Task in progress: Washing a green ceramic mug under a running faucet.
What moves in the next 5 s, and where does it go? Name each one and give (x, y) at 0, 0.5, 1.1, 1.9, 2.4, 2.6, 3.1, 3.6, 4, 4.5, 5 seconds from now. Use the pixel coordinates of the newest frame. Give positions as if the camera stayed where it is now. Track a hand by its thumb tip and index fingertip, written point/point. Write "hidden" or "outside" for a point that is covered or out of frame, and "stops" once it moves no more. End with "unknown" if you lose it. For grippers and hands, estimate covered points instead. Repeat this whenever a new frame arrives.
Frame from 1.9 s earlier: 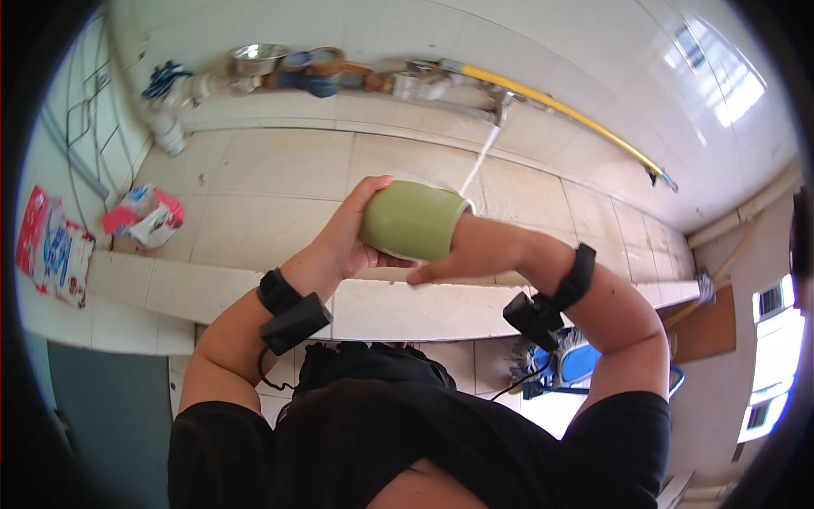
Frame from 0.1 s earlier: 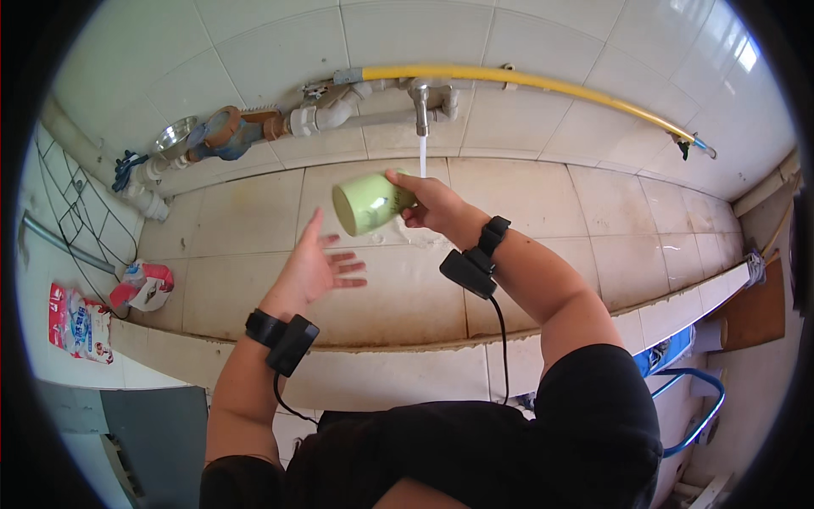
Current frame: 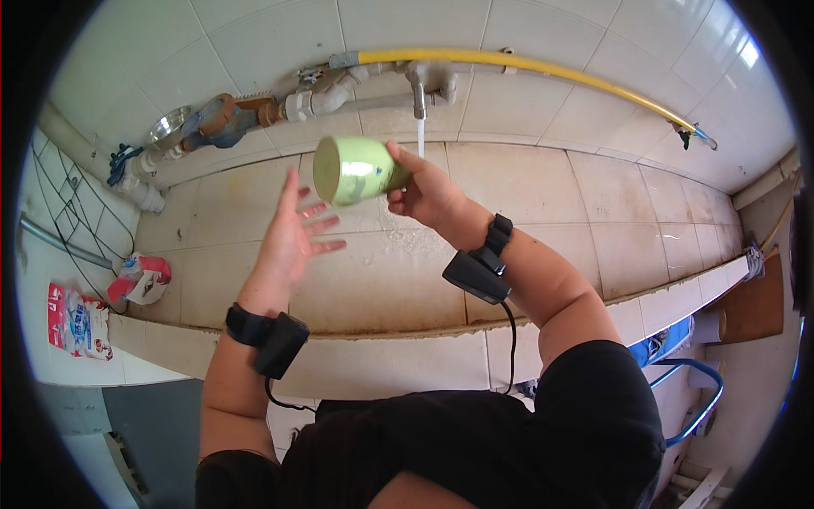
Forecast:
green ceramic mug: (357, 171) (346, 205) (267, 257) (277, 233) (306, 245) (304, 240) (314, 254) (280, 227) (309, 235) (314, 228) (365, 204)
left hand: (293, 174)/(313, 197) (272, 185)/(348, 203) (214, 210)/(274, 191) (225, 203)/(262, 188) (258, 214)/(280, 214) (259, 213)/(283, 214) (271, 221)/(294, 223) (232, 212)/(251, 183) (259, 202)/(301, 202) (287, 207)/(299, 196) (339, 189)/(366, 199)
right hand: (392, 143)/(385, 165) (352, 232)/(374, 224) (417, 241)/(394, 229) (324, 295)/(314, 286) (312, 302)/(293, 275) (310, 289)/(291, 272) (321, 316)/(299, 281) (306, 187)/(280, 193) (342, 286)/(295, 264) (336, 296)/(297, 254) (375, 214)/(374, 200)

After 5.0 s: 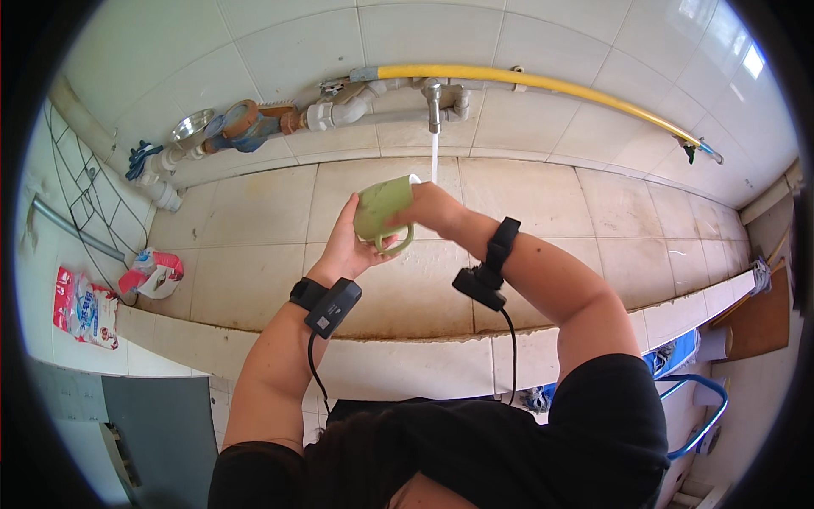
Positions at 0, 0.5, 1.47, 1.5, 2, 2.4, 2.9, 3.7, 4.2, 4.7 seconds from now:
green ceramic mug: (385, 211) (431, 189) (439, 202) (439, 197) (432, 209) (397, 215) (365, 172) (277, 269) (283, 276) (297, 254)
left hand: (362, 195)/(386, 206) (338, 238)/(348, 240) (341, 236)/(351, 238) (340, 237)/(351, 239) (334, 240)/(345, 242) (322, 209)/(322, 203) (309, 160)/(313, 162) (233, 216)/(300, 191) (208, 234)/(284, 183) (218, 237)/(269, 151)
right hand: (395, 221)/(394, 207) (435, 198)/(431, 181) (441, 208)/(438, 188) (439, 205)/(438, 185) (430, 212)/(429, 196) (401, 198)/(400, 204) (404, 159)/(388, 159) (437, 262)/(441, 245) (423, 232)/(426, 199) (412, 291)/(392, 278)

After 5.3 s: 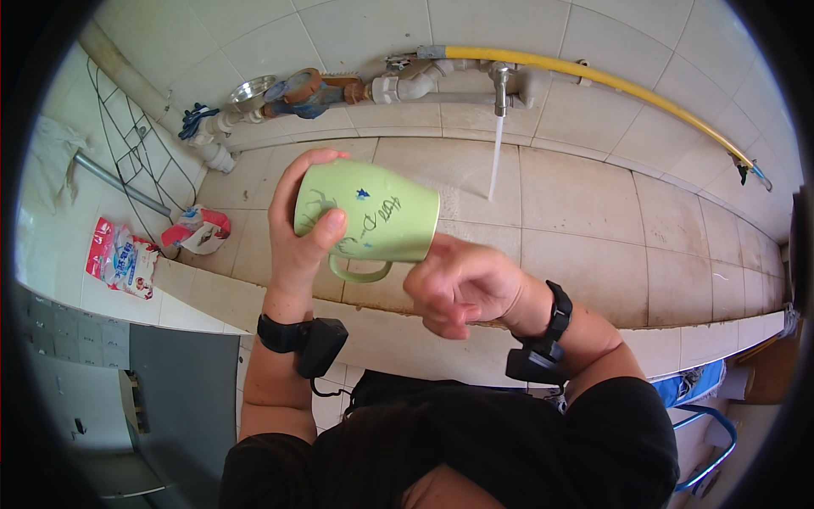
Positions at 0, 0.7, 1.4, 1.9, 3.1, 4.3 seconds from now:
green ceramic mug: (368, 214) (330, 225) (408, 190) (405, 222) (383, 206) (426, 210)
left hand: (340, 209)/(332, 154) (295, 197)/(354, 174) (309, 167)/(351, 124) (323, 179)/(345, 117) (334, 126)/(361, 74) (430, 234)/(420, 186)
right hand: (431, 287)/(391, 282) (465, 256)/(449, 250) (421, 271)/(403, 295) (428, 307)/(411, 295) (422, 295)/(415, 277) (445, 238)/(460, 239)

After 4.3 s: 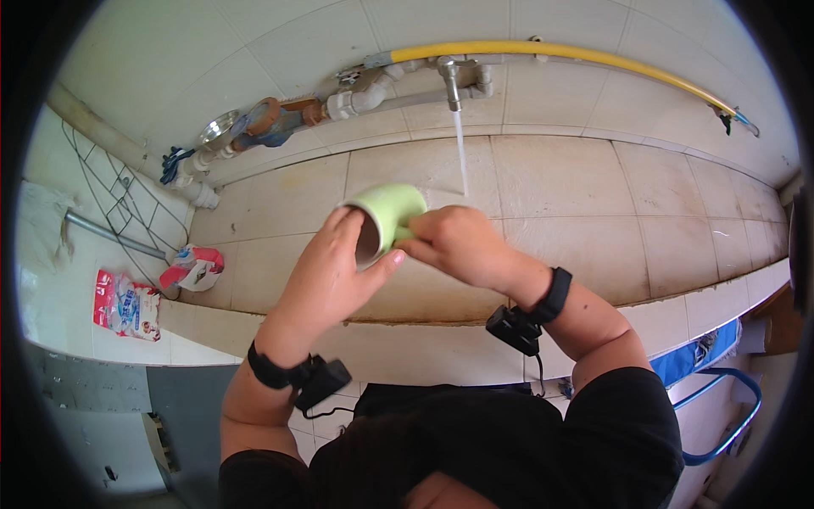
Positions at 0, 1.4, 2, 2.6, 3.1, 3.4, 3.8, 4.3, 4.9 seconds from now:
green ceramic mug: (385, 221) (470, 193) (465, 180) (549, 181) (488, 192) (468, 190) (468, 186) (474, 176) (457, 223)
left hand: (385, 246)/(370, 201) (462, 166)/(456, 171) (463, 155)/(461, 170) (439, 161)/(431, 163) (462, 191)/(461, 194) (436, 172)/(438, 163) (440, 174)/(437, 158) (443, 165)/(434, 166) (450, 199)/(465, 204)
right hand: (407, 246)/(425, 244) (466, 170)/(475, 183) (456, 171)/(471, 181) (504, 185)/(512, 186) (488, 182)/(504, 191) (465, 197)/(492, 207) (486, 186)/(498, 199) (472, 191)/(507, 200) (447, 214)/(466, 216)

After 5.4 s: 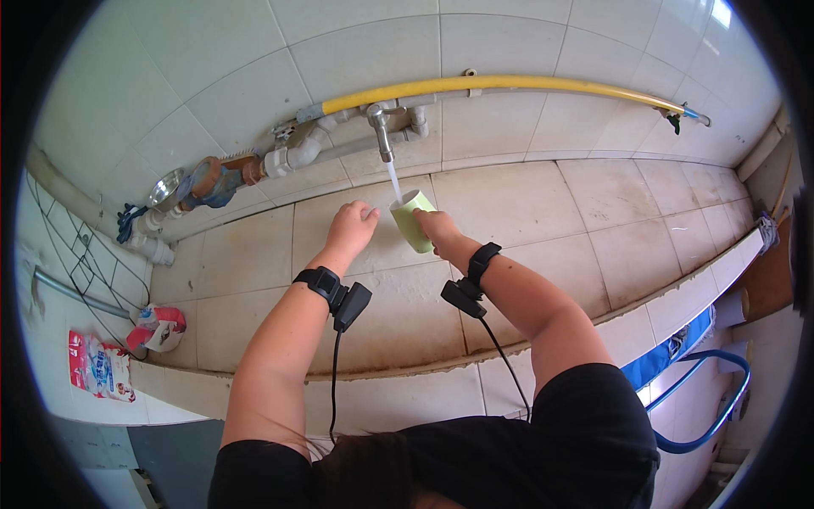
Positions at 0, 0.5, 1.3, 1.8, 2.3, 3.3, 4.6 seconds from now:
green ceramic mug: (415, 221) (424, 212) (412, 217) (459, 178) (408, 249) (169, 448) (188, 469)
left hand: (379, 211)/(368, 211) (403, 207)/(403, 209) (407, 136)/(417, 111) (256, 311)/(249, 285) outside unknown
right hand: (414, 209)/(417, 223) (433, 213)/(438, 223) (409, 198)/(419, 213) (478, 217)/(479, 211) (390, 249)/(421, 233) (158, 444)/(161, 442) (182, 469)/(184, 464)

